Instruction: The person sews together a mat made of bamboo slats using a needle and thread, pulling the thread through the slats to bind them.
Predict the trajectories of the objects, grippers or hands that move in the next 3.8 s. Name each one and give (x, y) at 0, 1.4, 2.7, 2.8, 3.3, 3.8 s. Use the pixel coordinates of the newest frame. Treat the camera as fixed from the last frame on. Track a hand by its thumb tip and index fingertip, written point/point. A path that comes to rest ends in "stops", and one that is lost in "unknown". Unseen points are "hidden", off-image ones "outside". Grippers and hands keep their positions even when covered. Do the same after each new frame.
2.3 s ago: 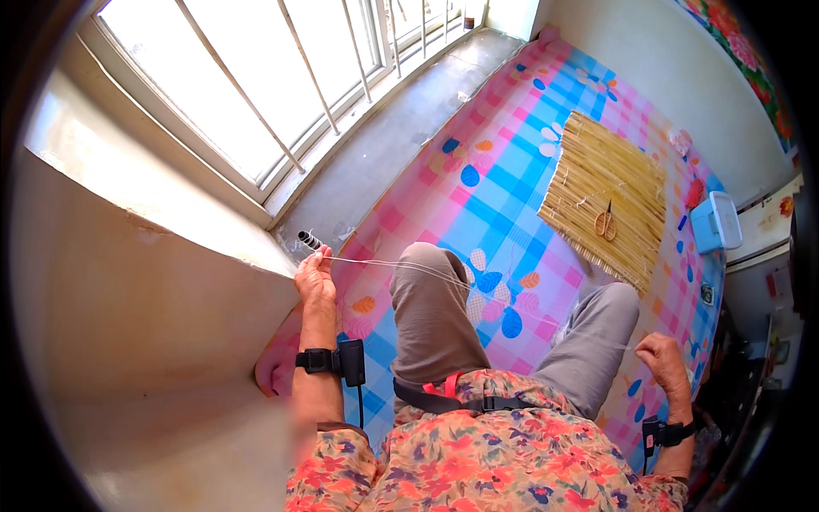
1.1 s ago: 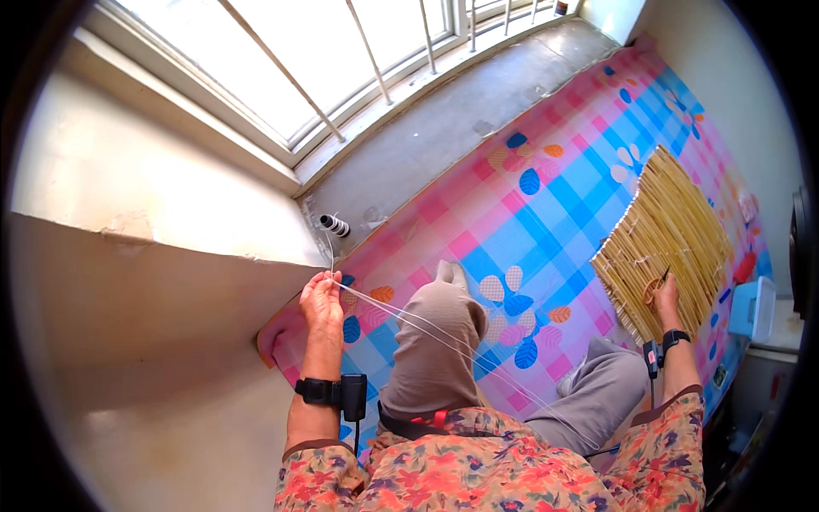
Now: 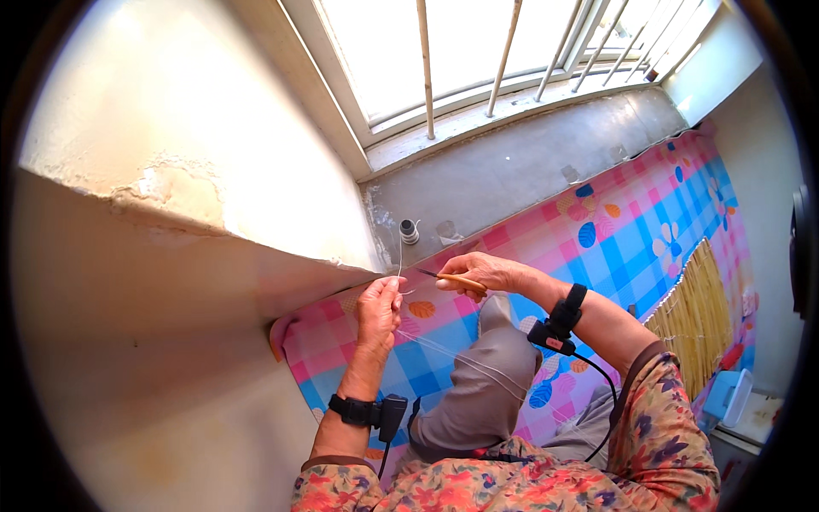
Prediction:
orange-handled scissors: (453, 279) (484, 202) (518, 228) stops
needle with white thread: (442, 349) (451, 346) (630, 490) (630, 499) (642, 500) (640, 504)
left hand: (395, 279)/(403, 282) (413, 286)/(436, 289) (635, 478)/(661, 454) (638, 487)/(662, 465) (648, 498)/(665, 479) (647, 502)/(662, 483)
right hand: (436, 285)/(443, 287) (485, 209)/(493, 204) (645, 486)/(647, 471) (648, 494)/(649, 482) (652, 501)/(658, 484) (648, 503)/(649, 497)

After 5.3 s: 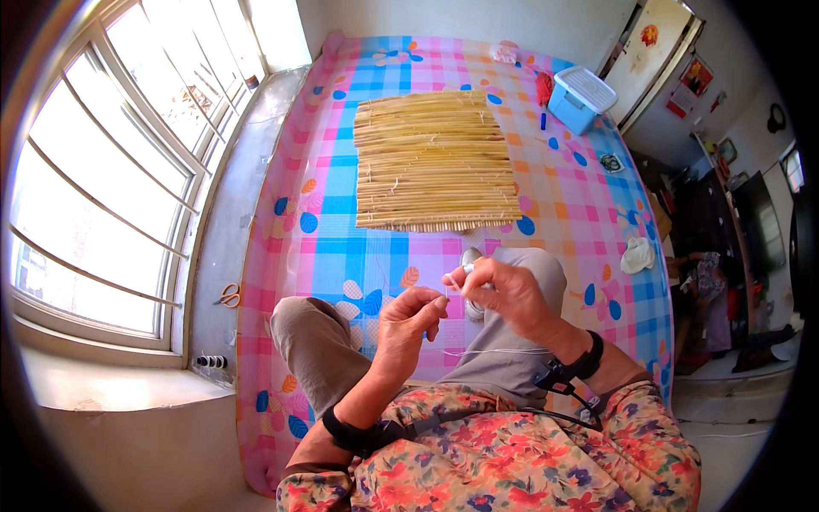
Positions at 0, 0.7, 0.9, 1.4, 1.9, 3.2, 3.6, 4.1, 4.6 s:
needle with white thread: (448, 297) (450, 303) (448, 293) (453, 298) (449, 293) (449, 339) stops
right hand: (469, 294)/(466, 291) (461, 312)/(463, 308) (466, 301)/(468, 296) (455, 286)/(451, 290) (454, 289)/(453, 276) (453, 282)/(446, 288) (452, 284)/(446, 287) (456, 289)/(445, 286) (454, 292)/(449, 288)

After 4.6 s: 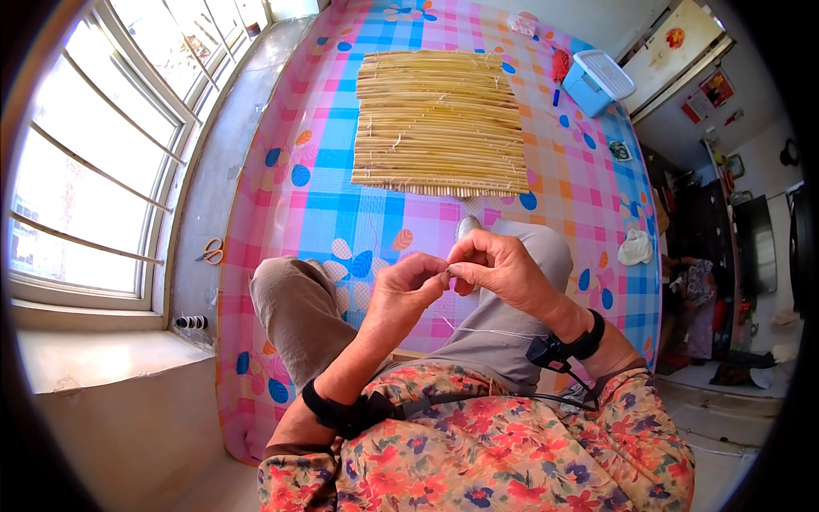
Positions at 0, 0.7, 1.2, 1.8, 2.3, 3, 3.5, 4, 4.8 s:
needle with white thread: (448, 320) (446, 323) (447, 323) (443, 319) (438, 307) (441, 310) (423, 262) stops
left hand: (446, 273)/(451, 272) (442, 278)/(449, 275) (443, 278)/(447, 276) (436, 270)/(443, 272) (429, 266)/(435, 269) (439, 253)/(443, 254) (415, 197)/(418, 199) (408, 198)/(409, 202) (413, 195)/(414, 197)
right hand: (456, 268)/(451, 261) (453, 271)/(449, 267) (454, 270)/(450, 267) (458, 263)/(454, 266) (459, 259)/(454, 262) (452, 242)/(450, 247) (423, 193)/(424, 199) (424, 184)/(417, 181) (416, 195)/(412, 187)

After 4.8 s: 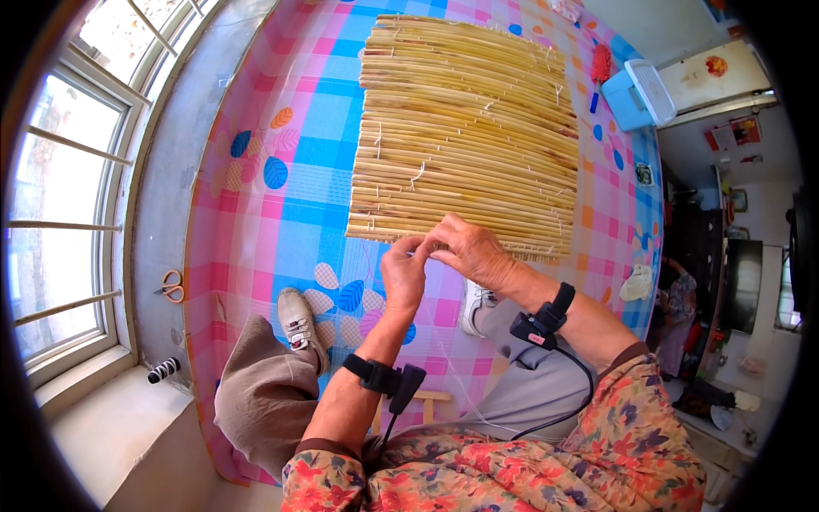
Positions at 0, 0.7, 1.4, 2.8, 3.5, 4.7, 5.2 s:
needle with white thread: (443, 343) (432, 315) (430, 315) (434, 339) (433, 336) (436, 339) (437, 342)
left hand: (428, 241)/(427, 242) (428, 260)/(428, 265) (430, 255)/(432, 258) (411, 254)/(412, 260) (414, 256)/(417, 262) (438, 258)/(438, 263) (431, 260)/(433, 265)
right hand: (435, 254)/(431, 242) (441, 216)/(446, 215) (440, 216)/(442, 211) (441, 238)/(447, 237) stops

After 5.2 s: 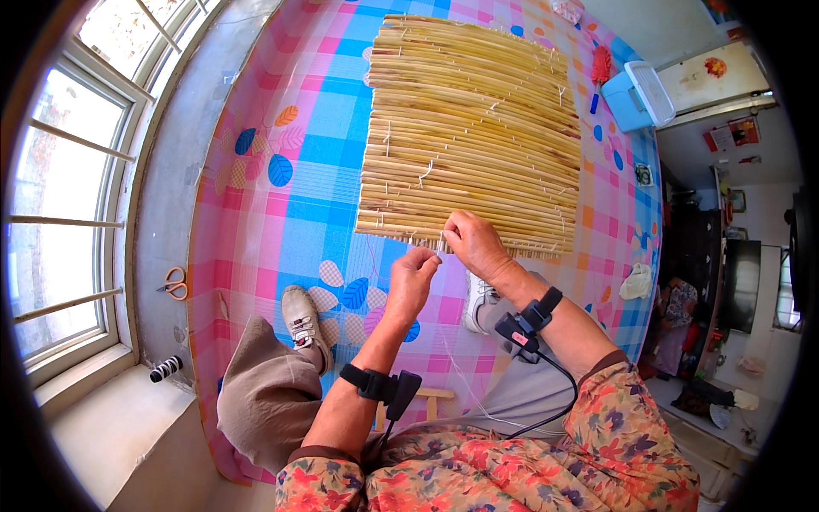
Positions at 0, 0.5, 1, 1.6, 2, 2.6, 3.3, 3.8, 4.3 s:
bamboo slat mat: (471, 134) (471, 134) (471, 134) (471, 134) (471, 134) (471, 134) (469, 161) (458, 162) (450, 155)
needle with white thread: (444, 338) (441, 338) (453, 366) (456, 361) (456, 366) (505, 320) (608, 308) (573, 333) (586, 351)
left hand: (438, 257)/(440, 261) (426, 256)/(430, 263) (424, 247)/(431, 255) (427, 255)/(432, 263) (428, 255)/(437, 260) (416, 267)/(423, 266) (399, 241)/(403, 230) (363, 226)/(359, 211) (351, 219)/(354, 205)
right hand: (447, 231)/(453, 231) (447, 229)/(451, 228) (435, 252)/(442, 230) (448, 241)/(453, 237) (446, 292)/(444, 278) (520, 321)/(502, 327) (699, 341)/(687, 342) (649, 386)/(646, 387) (647, 409)/(648, 408)

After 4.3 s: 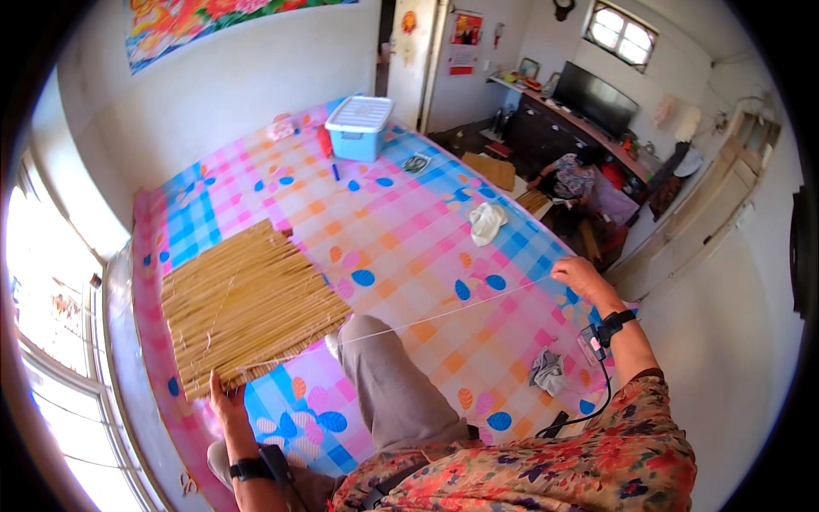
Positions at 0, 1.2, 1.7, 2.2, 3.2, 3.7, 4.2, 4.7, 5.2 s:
bamboo slat mat: (247, 307) (253, 312) (254, 317) (247, 321) (227, 431) (236, 429) (228, 426) (218, 426) (220, 426)
needle with white thread: (435, 316) (420, 297) (316, 305) (352, 228) (290, 459) (224, 444) (211, 447) (215, 448) (209, 440)
left hand: (211, 372)/(216, 367) (223, 385)/(225, 376) (238, 389)/(237, 384) (232, 389)/(228, 383) (166, 446)/(167, 436) (177, 415)/(183, 411) (177, 415)/(182, 410) (196, 447)/(199, 439) (214, 455)/(208, 444)
right hand: (554, 277)/(556, 274) (478, 218)/(473, 221) (354, 209)/(343, 221) (489, 5)/(479, 9) (291, 338)/(284, 339) (228, 434)/(230, 431) (226, 444)/(215, 442) (233, 442)/(221, 442) (222, 428)/(217, 428)

